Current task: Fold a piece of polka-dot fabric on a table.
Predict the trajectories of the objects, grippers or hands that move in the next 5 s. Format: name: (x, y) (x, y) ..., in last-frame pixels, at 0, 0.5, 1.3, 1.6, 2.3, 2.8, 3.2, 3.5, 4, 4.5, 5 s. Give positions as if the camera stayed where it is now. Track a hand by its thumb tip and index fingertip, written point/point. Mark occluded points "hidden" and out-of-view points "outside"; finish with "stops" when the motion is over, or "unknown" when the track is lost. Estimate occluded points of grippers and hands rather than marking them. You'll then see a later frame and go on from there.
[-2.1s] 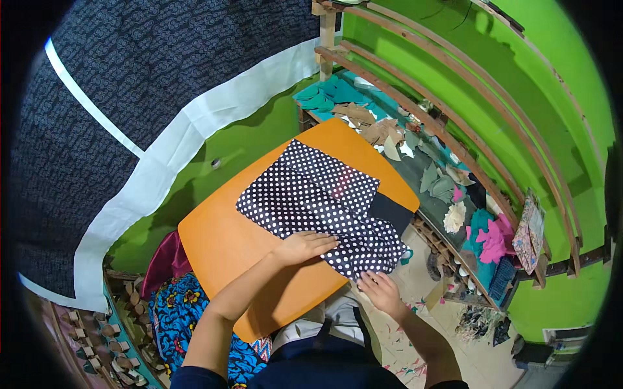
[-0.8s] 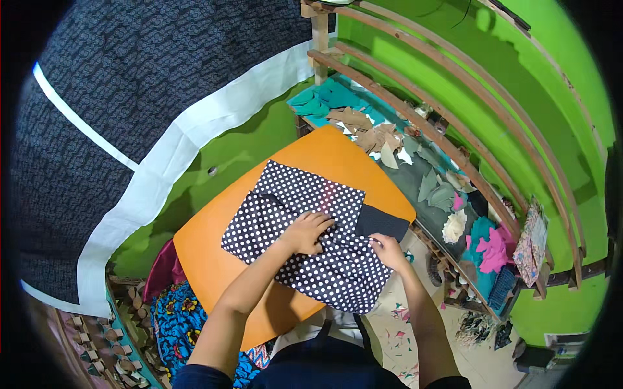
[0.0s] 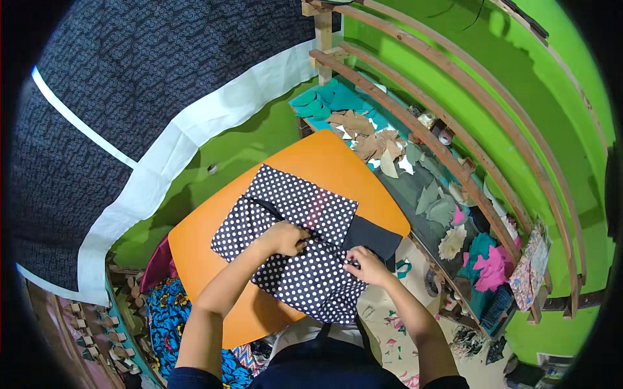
black and white polka-dot fabric: (304, 248) (308, 248) (297, 243) (298, 246) (280, 243) (244, 232) (300, 265) (284, 230) (209, 142) (288, 231) (299, 249)
left hand: (303, 245)/(305, 239) (309, 239)/(309, 230) (252, 235)/(248, 218) (251, 267)/(255, 243) (232, 278)/(234, 258) (210, 271)/(202, 254) (247, 296)/(243, 284) (220, 245)/(212, 235) (172, 190)/(166, 171) (269, 295)/(266, 282) (264, 314)/(263, 304)
right hand: (348, 267)/(351, 257) (365, 260)/(362, 257) (322, 274)/(324, 257) (302, 310)/(312, 282) (324, 282)/(303, 274) (313, 214)/(282, 214) (367, 246)/(336, 250) (326, 164)/(304, 163) (314, 91)/(281, 79) (363, 240)/(344, 238) (381, 233)/(362, 238)

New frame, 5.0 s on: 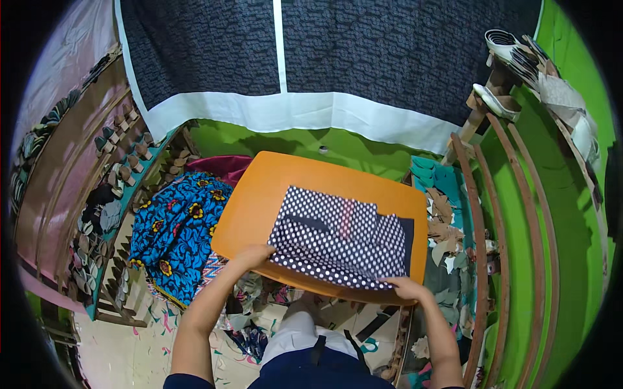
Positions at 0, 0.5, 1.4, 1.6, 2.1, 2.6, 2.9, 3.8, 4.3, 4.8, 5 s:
black and white polka-dot fabric: (340, 241) (347, 234) (346, 229) (346, 230) (347, 231) (337, 230) (334, 233) (339, 218) (330, 239) (324, 242) (336, 232)
left hand: (269, 257)/(275, 251) (288, 206)/(286, 198) (334, 210)/(334, 198) (361, 255)/(365, 235) (377, 259)/(382, 245) (374, 271)/(381, 251) (371, 285)/(377, 268) (355, 242)/(341, 236) (325, 271)/(322, 273) (298, 207)/(299, 216) (305, 197)/(307, 203)
right hand: (398, 286)/(382, 278) (408, 234)/(405, 225) (388, 227)/(394, 221) (368, 236)/(371, 223) (385, 246)/(394, 239) (377, 237)/(372, 238) (380, 239)/(379, 239) (384, 237)/(383, 229) (368, 276)/(363, 267) (348, 211)/(345, 213) (358, 203)/(354, 204)

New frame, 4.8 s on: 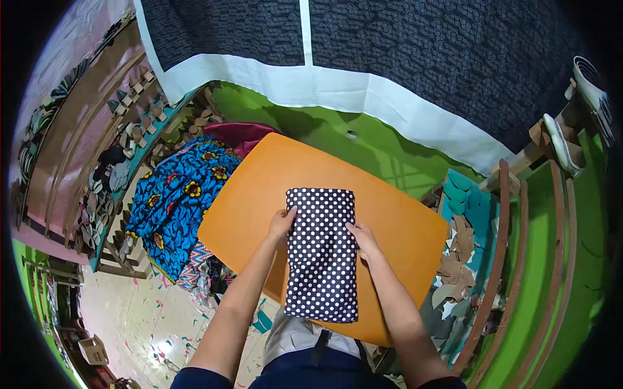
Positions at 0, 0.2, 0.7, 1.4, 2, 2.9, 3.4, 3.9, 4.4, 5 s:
black and white polka-dot fabric: (321, 253) (336, 247) (349, 247) (342, 250) (339, 248) (333, 249) (340, 249) (334, 248) stops
left hand: (302, 207)/(302, 216) (311, 199)/(313, 204) (331, 272)/(313, 252) (301, 280)/(297, 282) (316, 296)/(291, 267) (299, 291)/(289, 268) (321, 263)/(326, 240) (297, 284)/(303, 265) (274, 273)/(280, 256) (310, 249)/(317, 232)
right hand: (356, 225)/(354, 224) (370, 221)/(366, 218) (379, 229)/(386, 220) (361, 270)/(361, 265) (326, 295)/(315, 282) (336, 202)/(337, 195) (388, 243)/(401, 238) (318, 295)/(332, 281) (342, 296)/(359, 285) (346, 259)/(353, 245)

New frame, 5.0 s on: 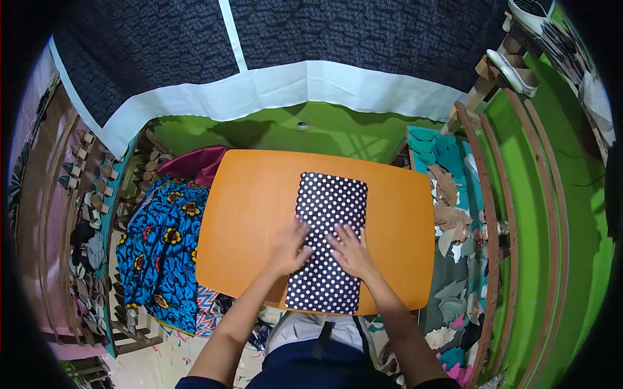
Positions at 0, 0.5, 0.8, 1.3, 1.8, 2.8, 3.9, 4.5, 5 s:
left hand: (308, 250)/(307, 232) (303, 231)/(295, 216) (302, 245)/(295, 241) (314, 234)/(314, 240) (313, 220)/(316, 224) (293, 285)/(286, 262) (301, 199)/(290, 200) (317, 254)/(313, 237) (295, 198)/(296, 205)
right hand: (346, 245)/(346, 229) (363, 227)/(371, 214) (365, 241)/(375, 225) (352, 235)/(348, 239) (359, 220)/(348, 222) (345, 291)/(347, 269) (352, 209)/(357, 208) (327, 252)/(331, 233) (355, 215)/(358, 216)

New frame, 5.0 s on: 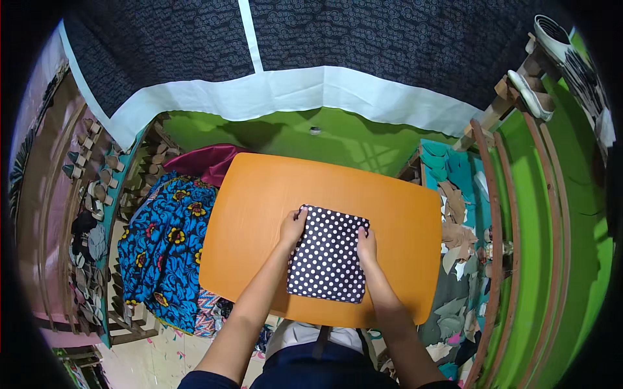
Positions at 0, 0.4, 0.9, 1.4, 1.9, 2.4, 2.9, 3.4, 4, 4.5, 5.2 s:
black and white polka-dot fabric: (329, 254) (333, 252) (331, 253) (333, 255) (399, 307) (449, 378) outside outside outside outside outside
left hand: (306, 208)/(306, 215) (329, 240)/(325, 223) (313, 270)/(310, 251) (306, 242)/(309, 248) (382, 289)/(379, 285) (455, 360)/(454, 347) outside outside outside outside outside
right hand: (364, 228)/(366, 229) (337, 245)/(346, 230) (347, 272)/(358, 255) (364, 264)/(361, 261) (417, 327)/(421, 319) outside outside outside outside outside outside

